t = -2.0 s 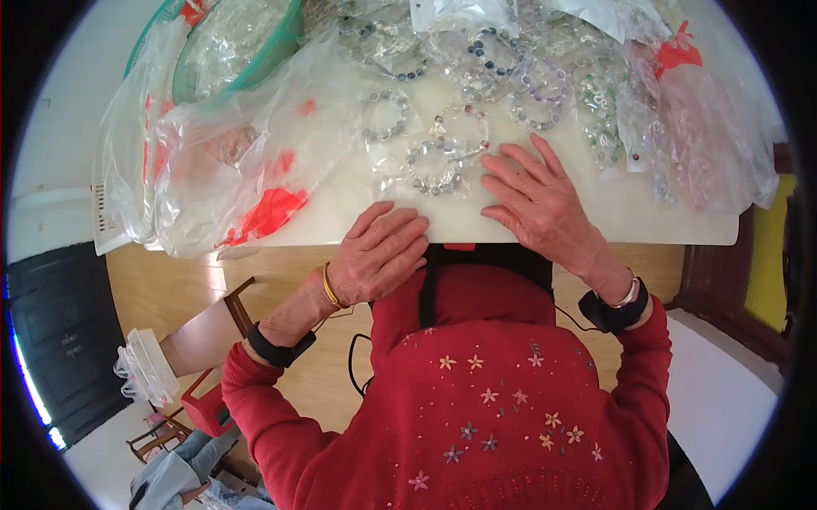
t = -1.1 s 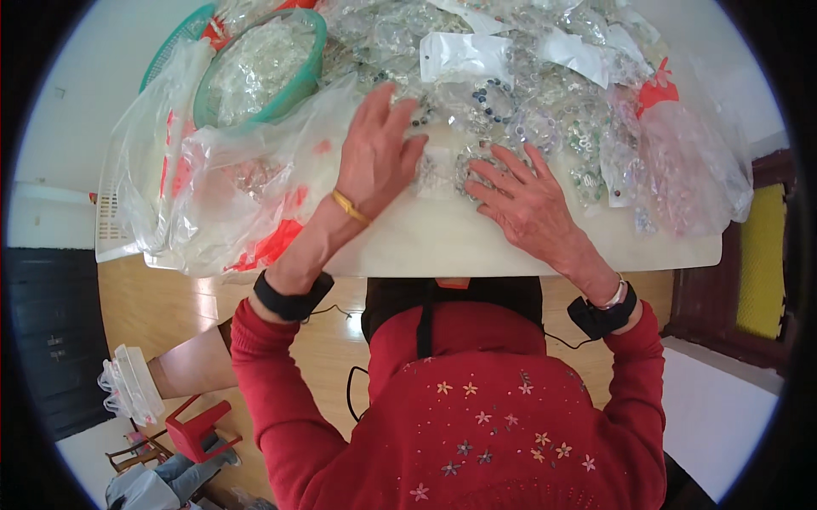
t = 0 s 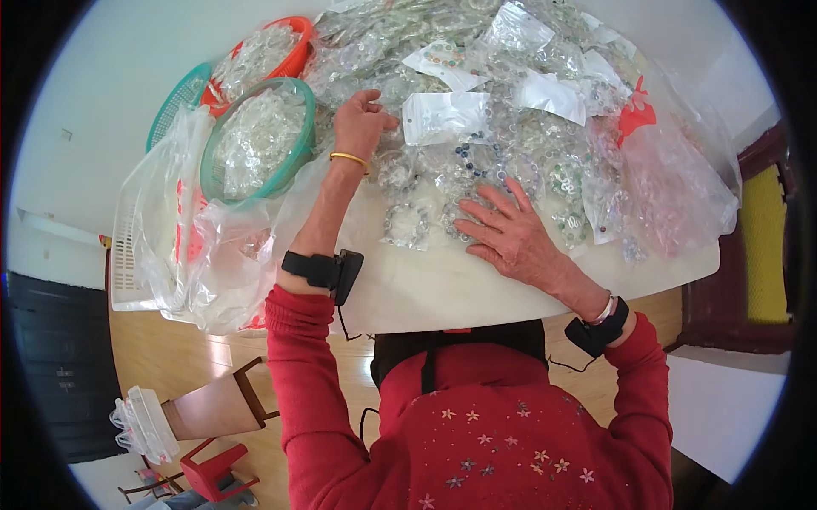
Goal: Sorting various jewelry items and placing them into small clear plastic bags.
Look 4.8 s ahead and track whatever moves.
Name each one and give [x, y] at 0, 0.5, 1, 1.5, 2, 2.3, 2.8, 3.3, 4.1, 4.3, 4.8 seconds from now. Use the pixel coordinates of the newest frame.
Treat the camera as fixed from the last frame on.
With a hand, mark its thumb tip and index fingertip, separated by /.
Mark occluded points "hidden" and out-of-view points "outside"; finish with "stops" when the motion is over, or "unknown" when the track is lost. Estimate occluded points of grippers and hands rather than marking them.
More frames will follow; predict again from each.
white pouch with dark bead bracelet: [446, 117] [446, 117] [446, 117] [444, 112] [464, 133] [475, 146] [450, 191] [457, 159] [555, 111] stops
shiny white pouch: [517, 31] [517, 31] [517, 31] [517, 31] [517, 31] [517, 31] [517, 31] [517, 31] [515, 30] [524, 28] [606, 58]
left hand: [393, 116]/[380, 94] [356, 116]/[346, 94] [355, 111]/[343, 89] [419, 116]/[411, 93] [429, 133]/[439, 121] [451, 203]/[470, 190] [442, 191]/[445, 173] [448, 162]/[451, 149] [422, 159]/[431, 149] stops
right hand: [475, 250]/[465, 223] [482, 239]/[480, 208] [495, 191]/[494, 165] [477, 121]/[492, 95] [499, 119]/[484, 95] [509, 132]/[508, 93] [497, 147]/[487, 121] [488, 154]/[484, 160] [523, 40]/[530, 30] [538, 36]/[542, 28] [621, 52]/[630, 51]

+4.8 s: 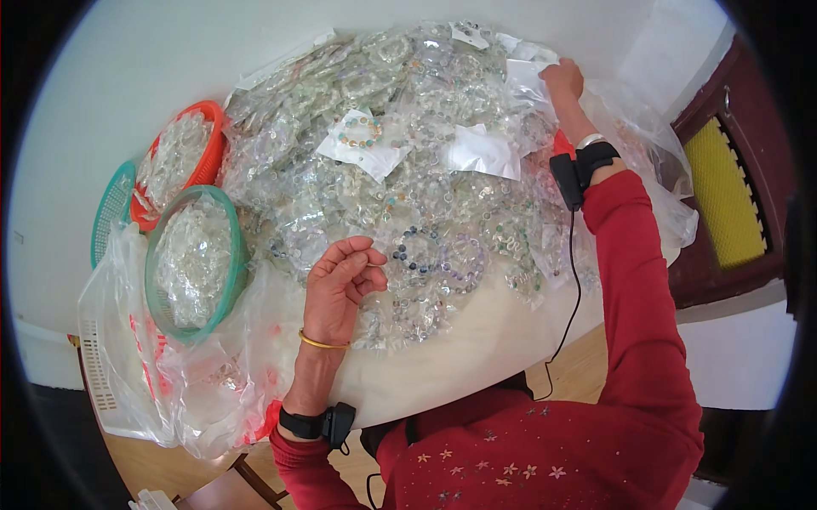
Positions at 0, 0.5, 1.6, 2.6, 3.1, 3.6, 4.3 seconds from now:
clear bag with pale bead bracelet: hidden hidden [415, 106] [398, 271] [394, 267] hidden hidden
left hand: [359, 255]/[367, 242] [360, 255]/[367, 242] [368, 255]/[377, 241] [334, 254]/[370, 234] [363, 266]/[368, 254] [347, 198]/[305, 170] [306, 157]/[284, 130]
right hand: [543, 68]/[553, 63] [354, 169]/[356, 126] [421, 99]/[416, 94] [403, 241]/[407, 249] [418, 255]/[406, 239] [424, 231]/[426, 180] [442, 217]/[444, 167]

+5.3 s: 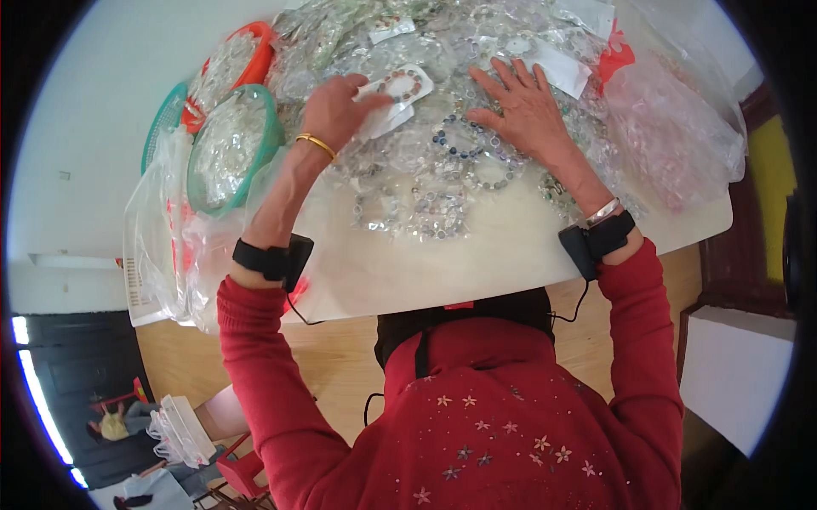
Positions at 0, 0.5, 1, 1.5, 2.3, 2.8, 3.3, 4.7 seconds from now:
white pouch with red-brown bead bracelet: [393, 89] [389, 93] [389, 93] [389, 93] [389, 93] [366, 90] [325, 102] [325, 102]
small clear bracelet bag: hidden [330, 125] [308, 97] [311, 114] hidden hidden hidden hidden
left hand: [390, 99]/[377, 78] [339, 114]/[335, 107] [285, 89]/[298, 82] [288, 103]/[297, 95] [338, 99]/[337, 85] [356, 123]/[358, 100] [406, 51]/[405, 43] [389, 69]/[384, 66]

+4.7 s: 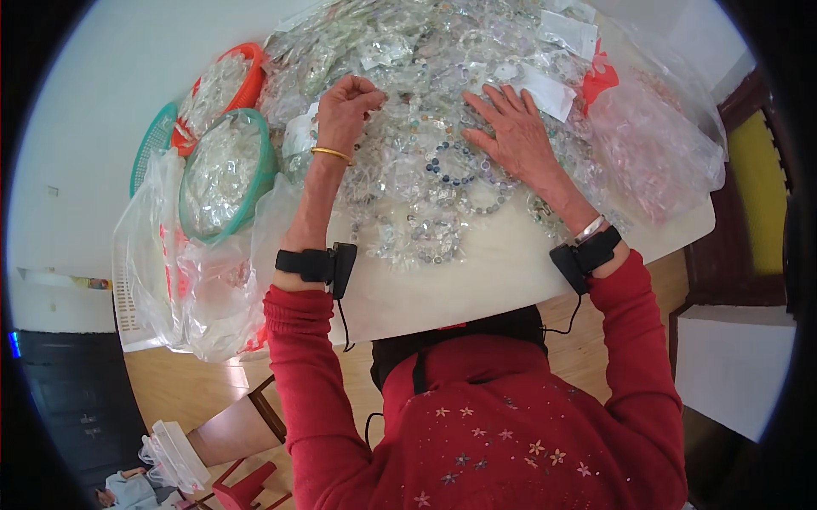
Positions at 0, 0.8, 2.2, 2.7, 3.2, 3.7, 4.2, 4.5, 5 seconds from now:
left hand: [381, 95]/[377, 92] [393, 175]/[375, 142] [414, 219]/[388, 178] [413, 208]/[389, 167] [413, 207]/[392, 168] [414, 221]/[388, 182] [411, 224]/[384, 184] [412, 222]/[387, 183] [415, 213]/[392, 176]

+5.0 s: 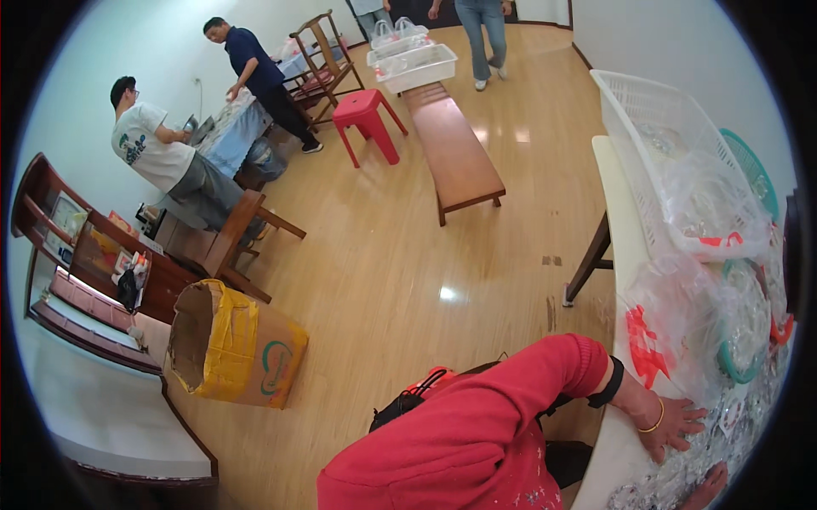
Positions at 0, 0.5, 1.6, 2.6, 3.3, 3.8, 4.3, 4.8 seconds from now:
white pouch with red-brown bead bracelet: [730, 417] [730, 417] [730, 417] [730, 417] [730, 417] [747, 391] [720, 467] [720, 467]
clear bag with pale green bracelet: hidden hidden hidden hidden hidden hidden [724, 448] [706, 493]
left hand: [655, 461]/[683, 449] [655, 463]/[685, 450] [682, 432]/[694, 432] [705, 457]/[707, 455] [762, 359]/[760, 368] [729, 431]/[751, 407] [734, 445]/[738, 440] unknown

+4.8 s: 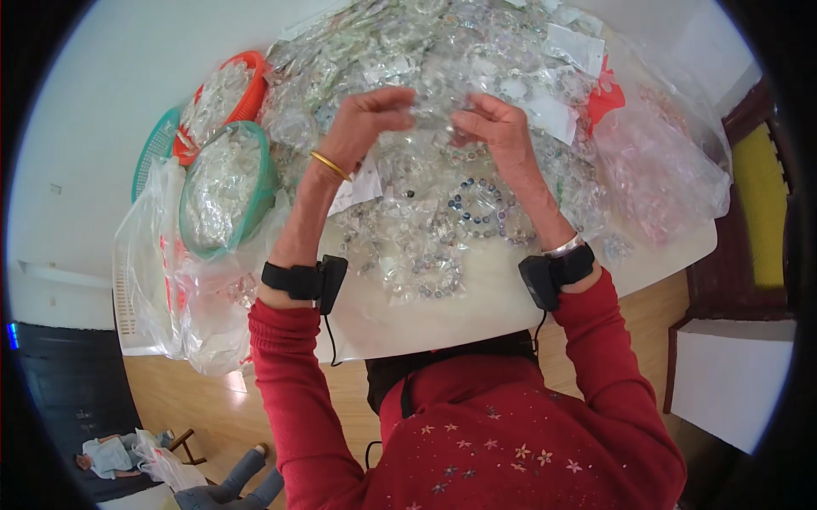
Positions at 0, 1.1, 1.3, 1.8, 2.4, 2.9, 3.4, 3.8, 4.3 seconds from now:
white pouch with red-brown bead bracelet: [357, 185] [357, 185] [357, 185] [318, 135] [352, 130] stops
plain white pouch with hang hole: [312, 137] [312, 137] [312, 137] [312, 137] [312, 137] [360, 215] [335, 183] [358, 220] [358, 220]
clear bag with pale green bracelet: [438, 112] [454, 89] [468, 80] hidden hidden hidden hidden hidden hidden
clear bag with grey bead bracelet: hidden hidden hidden hidden hidden hidden [295, 166] [316, 171] [323, 172]
left hand: [407, 110]/[410, 97] [417, 90]/[414, 79] [391, 137]/[379, 109] [326, 156]/[315, 130] [295, 139]/[298, 117] [348, 225]/[343, 194] [265, 149]/[261, 135] [272, 149]/[268, 127] [292, 158]/[283, 126]
right hand: [461, 120]/[458, 101] [490, 92]/[484, 88] [505, 86]/[498, 87] [511, 86]/[507, 83] [518, 84]/[528, 71] [424, 167]/[410, 144] [450, 86]/[458, 74] [434, 89]/[441, 68] [443, 94]/[443, 72]

